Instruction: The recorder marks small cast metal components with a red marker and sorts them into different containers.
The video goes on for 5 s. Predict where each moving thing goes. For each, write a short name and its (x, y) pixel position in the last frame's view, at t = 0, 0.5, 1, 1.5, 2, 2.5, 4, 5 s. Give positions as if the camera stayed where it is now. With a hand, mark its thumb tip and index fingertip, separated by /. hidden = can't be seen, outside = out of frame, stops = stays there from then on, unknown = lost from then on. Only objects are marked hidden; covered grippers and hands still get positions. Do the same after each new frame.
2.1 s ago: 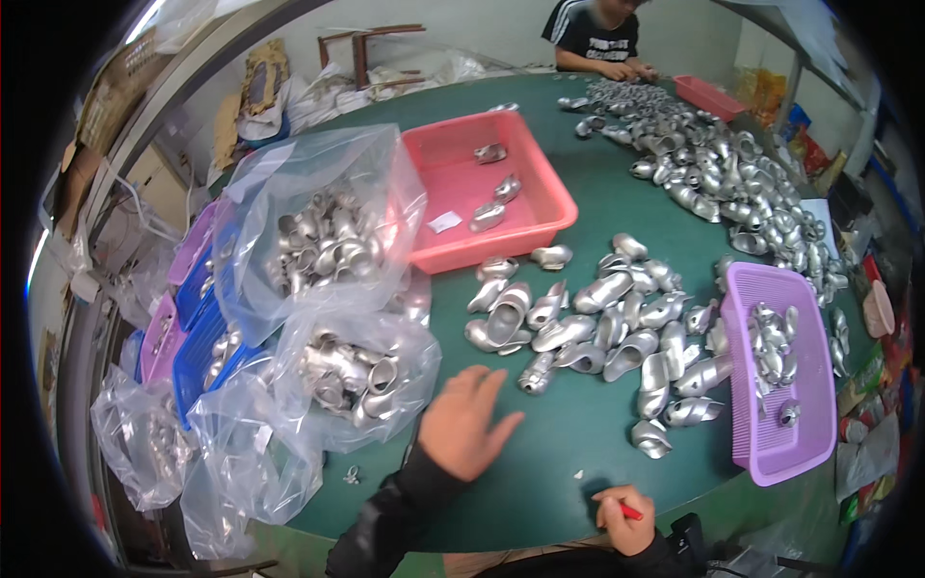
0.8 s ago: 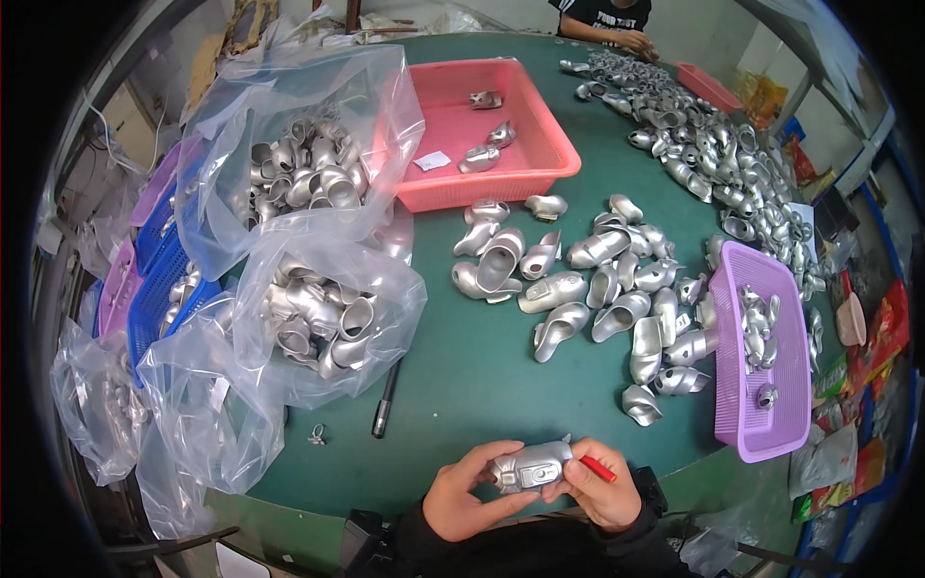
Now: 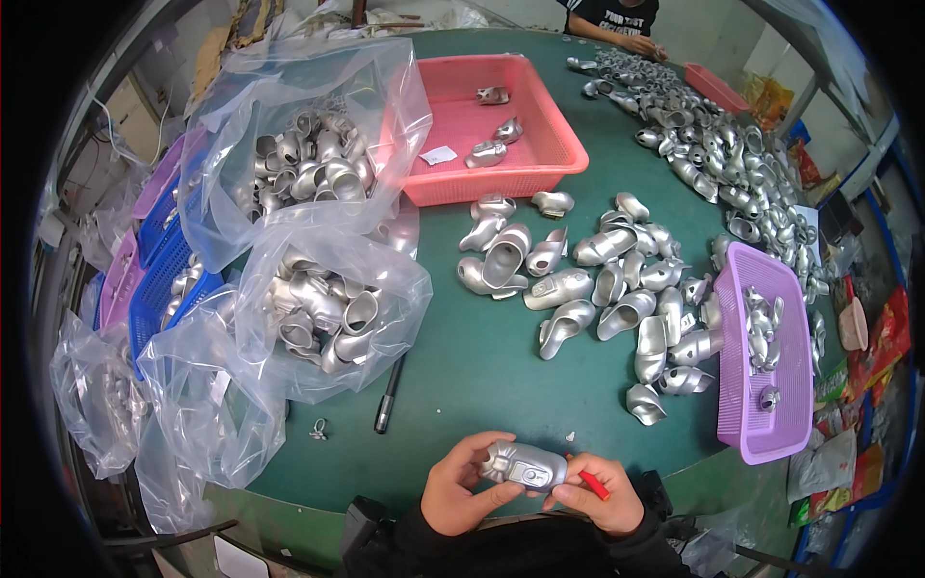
red marker: (594, 486) (595, 482) (596, 478) (595, 477) (595, 482) (595, 475) (603, 484) (566, 482)
silver cast metal shell: (525, 465) (526, 480) (541, 466) (540, 473) (526, 464) (534, 477) (524, 488) (515, 483)
left hand: (520, 491)/(510, 436) (515, 495)/(524, 453) (523, 498)/(520, 448) (528, 501)/(518, 444) (489, 460)/(522, 477) (523, 498)/(526, 461) (520, 507)/(518, 464) (486, 487)/(503, 463)
right hand: (562, 488)/(552, 481) (569, 463)/(537, 457) (552, 490)/(572, 430) (563, 474)/(560, 444) (563, 478)/(553, 451) (566, 474)/(558, 440) (567, 486)/(558, 460) (534, 476)/(548, 475)

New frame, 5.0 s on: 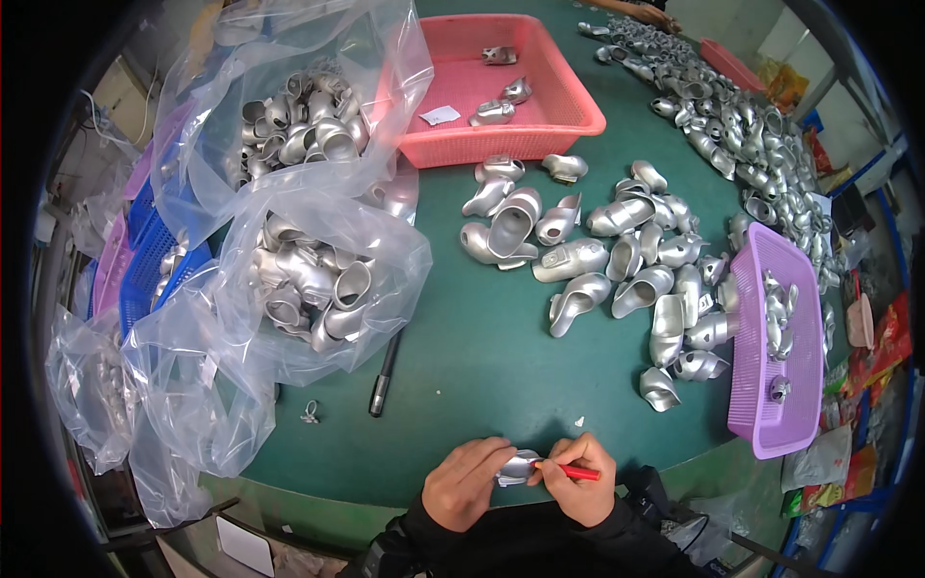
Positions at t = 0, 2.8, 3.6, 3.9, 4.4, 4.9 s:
red marker: (572, 471) (652, 494) (609, 468) (619, 442) (594, 437) (588, 441)
silver cast metal shell: (517, 467) (767, 395) stops
silver cast metal shell: (659, 389) (610, 474) (547, 483) (522, 458) (539, 437) (553, 429)
left hand: (487, 474)/(506, 450) (569, 497)/(573, 383) (528, 458)/(556, 448) (518, 450)/(529, 452) (538, 440)/(515, 436) (543, 429)/(541, 418)
right hand: (539, 464)/(553, 463) (625, 475)/(634, 471) (566, 475)/(579, 439) (594, 433)/(580, 411) (572, 436)/(582, 431) (568, 434)/(582, 433)

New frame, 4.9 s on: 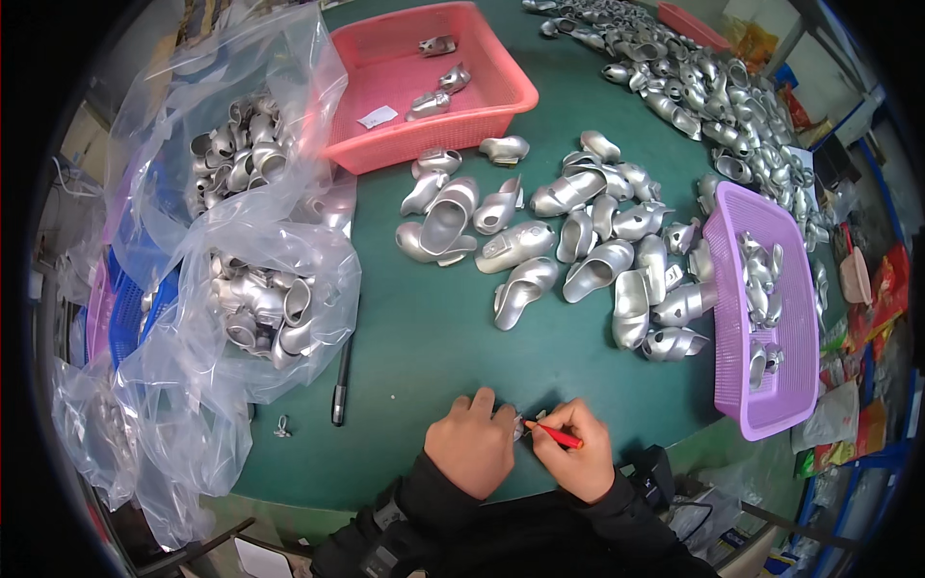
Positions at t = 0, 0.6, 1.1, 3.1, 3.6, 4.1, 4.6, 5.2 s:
red marker: (556, 435) (580, 417) (574, 441) (643, 435) (610, 454) (586, 445) (548, 451) (560, 462)
silver cast metal shell: (513, 426) (510, 429) (509, 454) (343, 401) (238, 275) stops
silver cast metal shell: (525, 290) (525, 290) (525, 290) (525, 290) (525, 290) (510, 384) (497, 475) (508, 474)
left hand: (508, 425)/(504, 414) (502, 432)/(496, 419) (502, 479)/(528, 458) (365, 417)/(336, 398) (475, 332)/(452, 288) (470, 396)/(473, 380) (469, 489)/(456, 474) (482, 498)/(464, 435)
right hand: (535, 429)/(550, 426) (556, 416)/(561, 412) (541, 458)/(563, 445) (626, 415)/(627, 426) (591, 436)/(602, 440) (551, 439)/(564, 388) (524, 464)/(512, 417) (518, 500)/(523, 448)

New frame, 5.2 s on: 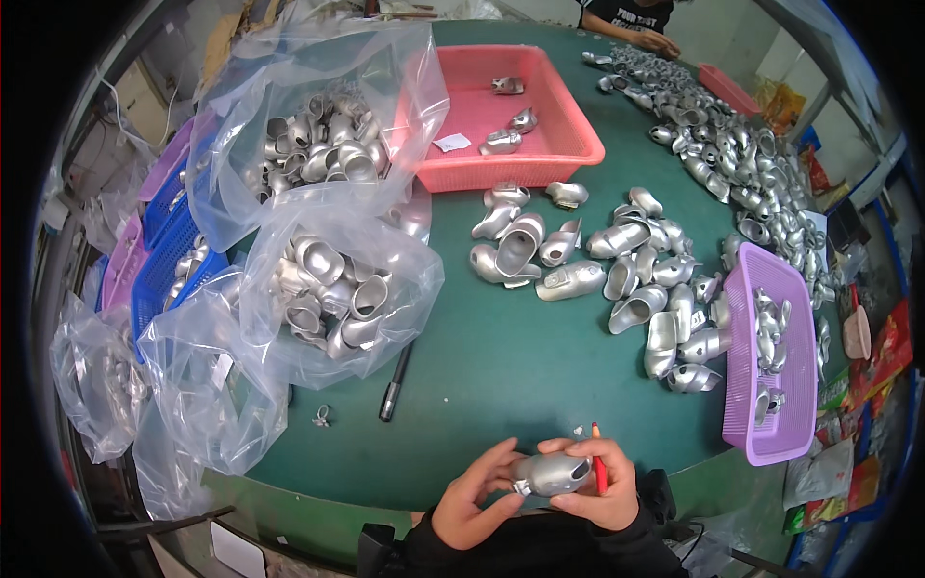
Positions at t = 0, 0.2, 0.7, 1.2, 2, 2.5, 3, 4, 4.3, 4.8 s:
red marker: (598, 465) (589, 470) (622, 453) (631, 455) (628, 458) (592, 446) (592, 448) (591, 450) (592, 453) (617, 484)
silver cast metal shell: (551, 474) (540, 480) (469, 411) hidden hidden hidden hidden hidden hidden hidden
silver cast metal shell: (519, 244) (519, 244) (519, 244) (519, 244) (510, 382) (524, 473) (529, 472) (526, 476) (549, 464) (542, 481)
left hand: (518, 500)/(509, 439) (530, 501)/(518, 468) (438, 427)/(441, 415) (523, 262)/(493, 224) (514, 404)/(501, 361) (511, 453)/(553, 483) (502, 442)/(559, 482) (508, 464)/(554, 484) (533, 488)/(524, 452) (523, 493)/(512, 443)
right hand: (555, 500)/(569, 450) (551, 506)/(555, 460) (602, 453)/(595, 441) (612, 444)/(611, 439) (602, 453)/(602, 439) (572, 447)/(552, 424) (573, 435)/(557, 424) (573, 449)/(552, 430) (560, 470)/(554, 433) (557, 521)/(574, 497)

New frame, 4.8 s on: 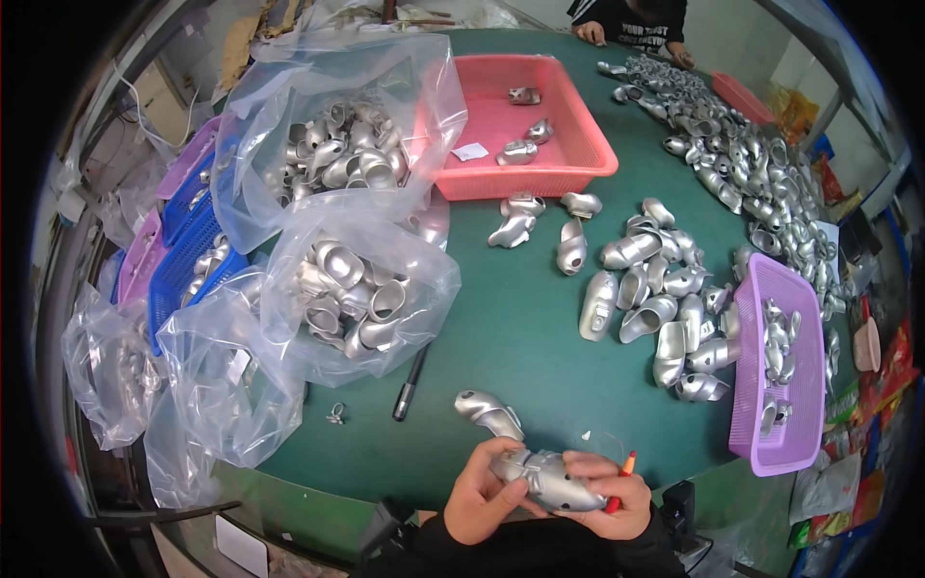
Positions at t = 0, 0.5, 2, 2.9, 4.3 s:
red marker: (620, 486) (589, 467) (636, 467) (633, 452) (624, 470)
silver cast metal shell: (548, 481) (517, 459) hidden hidden hidden
silver cast metal shell: (598, 305) (598, 305) (598, 305) (577, 446) (565, 477)
left hand: (529, 492)/(520, 443) (511, 488)/(496, 441) (492, 376)/(499, 356) (575, 477)/(587, 418) (528, 497)/(542, 443)
right hand: (561, 520)/(578, 496) (544, 475)/(554, 448) (615, 458)/(609, 452) (616, 446)/(602, 428) (573, 503)/(594, 454)

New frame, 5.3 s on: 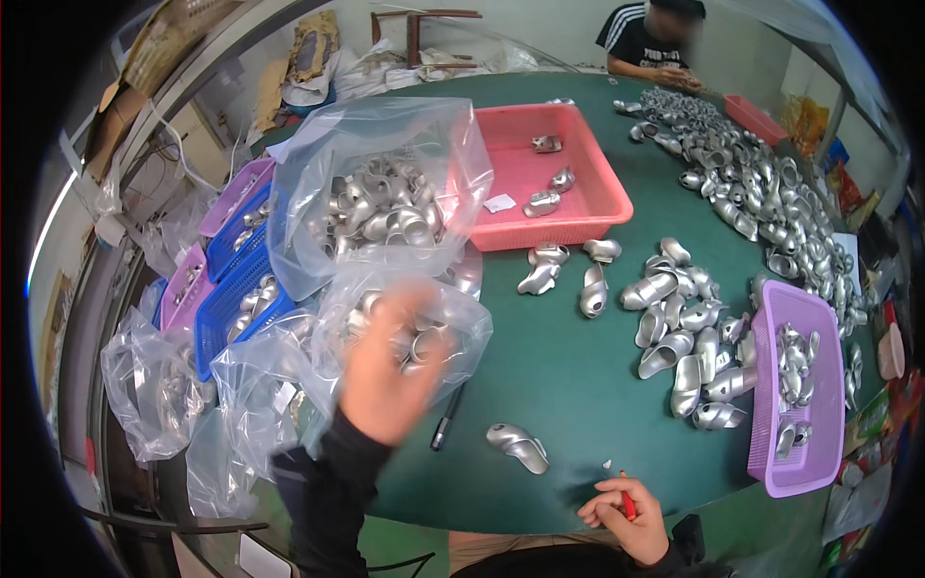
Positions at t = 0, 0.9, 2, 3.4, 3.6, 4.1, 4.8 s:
red marker: (627, 501) (610, 502) (626, 502) (617, 503) (635, 504) (675, 501) (656, 494)
silver cast metal shell: (517, 447) (549, 510) (554, 502) (561, 522) (495, 443) hidden hidden
small silver cast metal shell: (538, 277) (538, 277) (538, 277) (538, 277) (538, 277) (544, 278) (575, 433)
left hand: (444, 348)/(426, 287) (533, 514)/(538, 481) (542, 527)/(538, 475) (549, 520)/(571, 498) (451, 429)/(488, 433) (551, 322)/(536, 288) (552, 446)/(539, 413)
right hand: (602, 506)/(601, 487) (568, 535)/(581, 484) (599, 505)/(589, 480) (590, 510)/(592, 493) (610, 506)/(607, 501) (653, 490)/(654, 483) (634, 485)/(631, 472)

